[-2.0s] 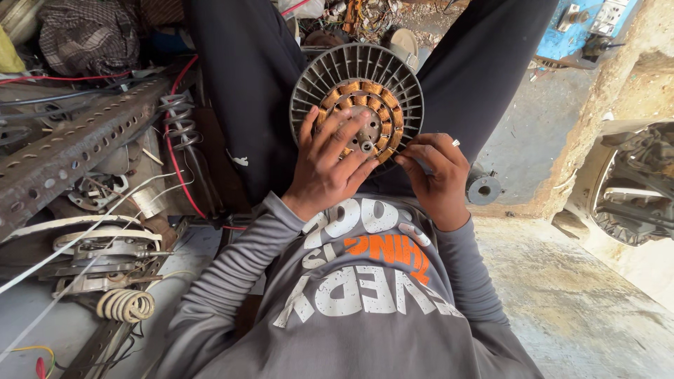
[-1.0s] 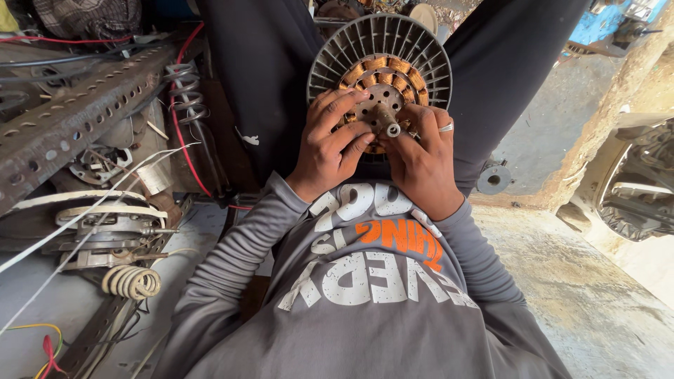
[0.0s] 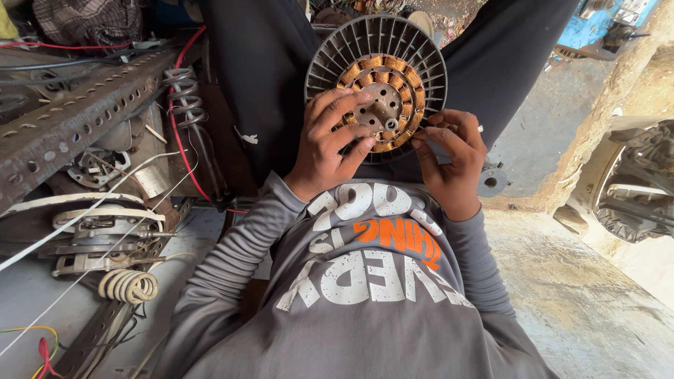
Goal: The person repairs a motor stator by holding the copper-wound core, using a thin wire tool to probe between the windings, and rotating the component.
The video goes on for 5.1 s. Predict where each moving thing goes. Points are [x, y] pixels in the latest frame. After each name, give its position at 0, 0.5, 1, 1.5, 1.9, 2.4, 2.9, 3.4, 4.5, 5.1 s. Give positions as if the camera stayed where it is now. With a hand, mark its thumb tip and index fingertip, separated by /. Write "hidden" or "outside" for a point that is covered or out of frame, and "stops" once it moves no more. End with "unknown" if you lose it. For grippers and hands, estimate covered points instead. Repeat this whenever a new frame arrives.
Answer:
copper-wound stator with shaft: [380, 104] [371, 87] [372, 91] [353, 86] [357, 95] [356, 98] [417, 110] [464, 58] outside outside
copper-wound stator without shaft: hidden hidden hidden hidden hidden hidden outside outside [487, 50] [399, 81]
left hand: [374, 139]/[366, 135] [376, 136]/[362, 120] [387, 123]/[385, 104] [311, 87]/[340, 71] [314, 91]/[347, 78] [311, 90]/[347, 77] [384, 129]/[387, 119] [378, 88]/[377, 91] outside [385, 123]/[371, 78]
right hand: [416, 138]/[419, 131] [407, 144]/[408, 134] [430, 134]/[437, 132] [448, 147]/[457, 142] [386, 154]/[417, 106] [390, 154]/[403, 109] [465, 80]/[498, 52] outside [420, 131]/[509, 58] [468, 109]/[488, 80]

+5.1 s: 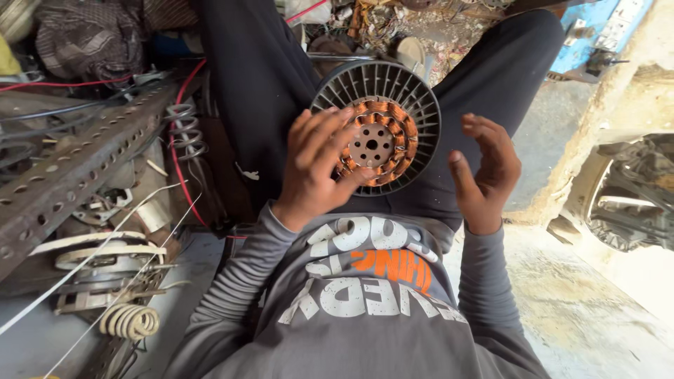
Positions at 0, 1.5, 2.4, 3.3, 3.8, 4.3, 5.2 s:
copper-wound stator without shaft: [374, 143] [353, 176] [356, 180] [407, 182] [392, 154] [390, 139] [395, 131]
left hand: [369, 165]/[354, 125] [259, 178]/[361, 119] [296, 198]/[349, 139] [408, 240]/[392, 151] [366, 198]/[354, 141] [372, 182]/[366, 161] [390, 178]/[386, 159]
right hand: [445, 151]/[462, 125] [486, 188]/[452, 203] [501, 147]/[501, 136] [441, 223]/[397, 133] [375, 196]/[404, 123] [400, 191]/[411, 155] [442, 157]/[448, 152]

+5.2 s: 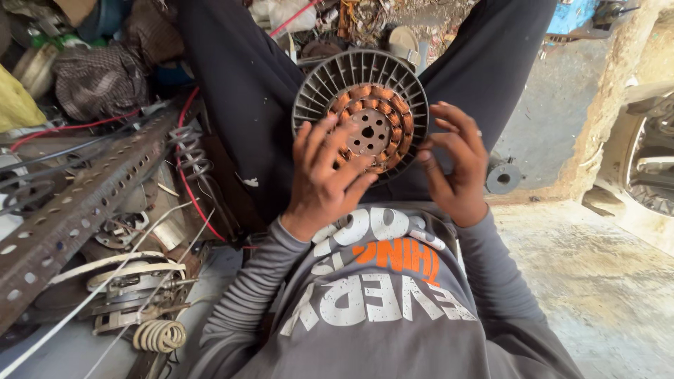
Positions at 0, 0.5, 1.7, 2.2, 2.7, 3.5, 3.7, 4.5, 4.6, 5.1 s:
copper-wound stator without shaft: [370, 128] [371, 126] [366, 126] [366, 125] [365, 124] [360, 123] [355, 125] [363, 133] [364, 133] [361, 139]
left hand: [374, 174]/[368, 157] [386, 161]/[382, 157] [278, 124]/[261, 119] [280, 125]/[264, 119] [291, 127]/[274, 122] [295, 133]/[284, 128] [298, 136]/[287, 129] [298, 137]/[287, 127] [298, 138]/[287, 128] [295, 145]/[285, 137]
right hand: [421, 146]/[425, 140] [489, 136]/[492, 133] [393, 176]/[397, 168] [387, 173]/[383, 163] [388, 171]/[382, 156] [398, 147]/[395, 134] [387, 150]/[369, 136] [392, 163]/[382, 148] [391, 165]/[383, 150] [392, 169]/[381, 150]

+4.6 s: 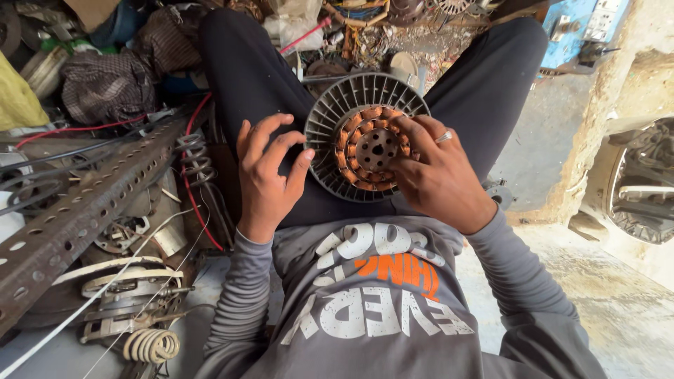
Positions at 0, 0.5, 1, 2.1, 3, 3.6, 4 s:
copper-wound stator without shaft: [377, 147] [373, 153] [370, 140] [375, 140] [369, 136] stops
thin blue-handled screwdriver: hidden hidden outside outside [460, 129] [381, 76] [328, 51]
left hand: [310, 149]/[299, 140] [307, 156]/[298, 148] [305, 139]/[296, 133] [333, 145]/[314, 106] [384, 190]/[373, 116] [385, 188]/[373, 120] [382, 190]/[359, 109]
right hand: [398, 180]/[392, 165] [399, 184]/[389, 165] [394, 160]/[381, 134] outside [491, 157]/[494, 149] [408, 114]/[404, 115] [354, 67]/[360, 87]

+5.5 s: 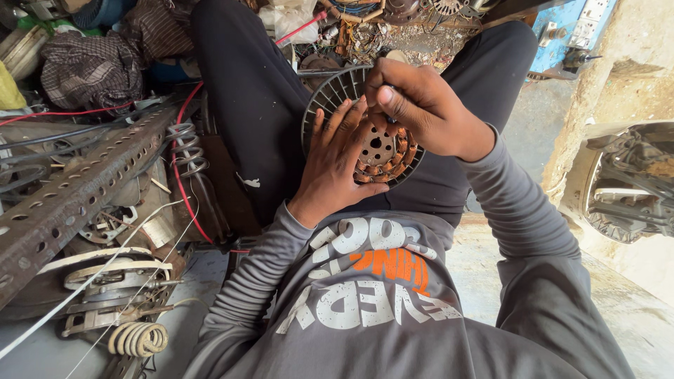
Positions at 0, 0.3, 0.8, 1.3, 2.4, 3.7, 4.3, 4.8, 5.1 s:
thin blue-handled screwdriver: [379, 108] [376, 110] [422, 124] [444, 166] [465, 167] [439, 166] [443, 167] [442, 168] [468, 156]
left hand: [390, 190]/[373, 114] [389, 188]/[373, 114] [389, 191]/[373, 114] [389, 170]/[381, 151] [386, 154]/[378, 155] [371, 165]/[366, 157] [359, 160]/[359, 156] [353, 154]/[351, 153] [347, 153]/[346, 155]
right hand: [383, 93]/[379, 106] [380, 94]/[376, 111] [441, 119]/[435, 132] [495, 174]/[479, 179] [515, 174]/[502, 176] [478, 171]/[475, 170] [483, 171]/[480, 167] [485, 166]/[481, 164] [515, 159]/[511, 157]

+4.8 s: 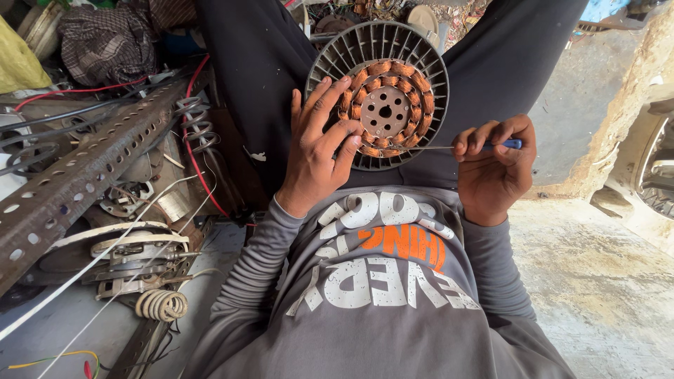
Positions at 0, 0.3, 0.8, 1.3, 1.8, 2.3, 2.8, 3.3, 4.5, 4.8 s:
thin blue-handled screwdriver: [457, 147] [487, 133] [466, 140] [404, 164] [410, 154] [414, 152] [406, 173] [391, 168] [382, 171] [383, 168]
left hand: [358, 134]/[357, 133] [352, 133]/[352, 135] [327, 117]/[330, 123] [326, 114]/[328, 121] [330, 124]/[330, 132] [342, 124]/[340, 129] [330, 116]/[334, 119] [338, 122]/[344, 117] [342, 118]/[343, 111] [344, 119]/[344, 110]
right hand: [505, 143]/[500, 142] [541, 135]/[536, 133] [492, 163]/[495, 151] [439, 191]/[436, 189] [436, 182]/[433, 184] [449, 188]/[445, 184] [425, 209]/[423, 208] [410, 203]/[408, 204] [398, 223]/[394, 215] [395, 214]/[391, 203]

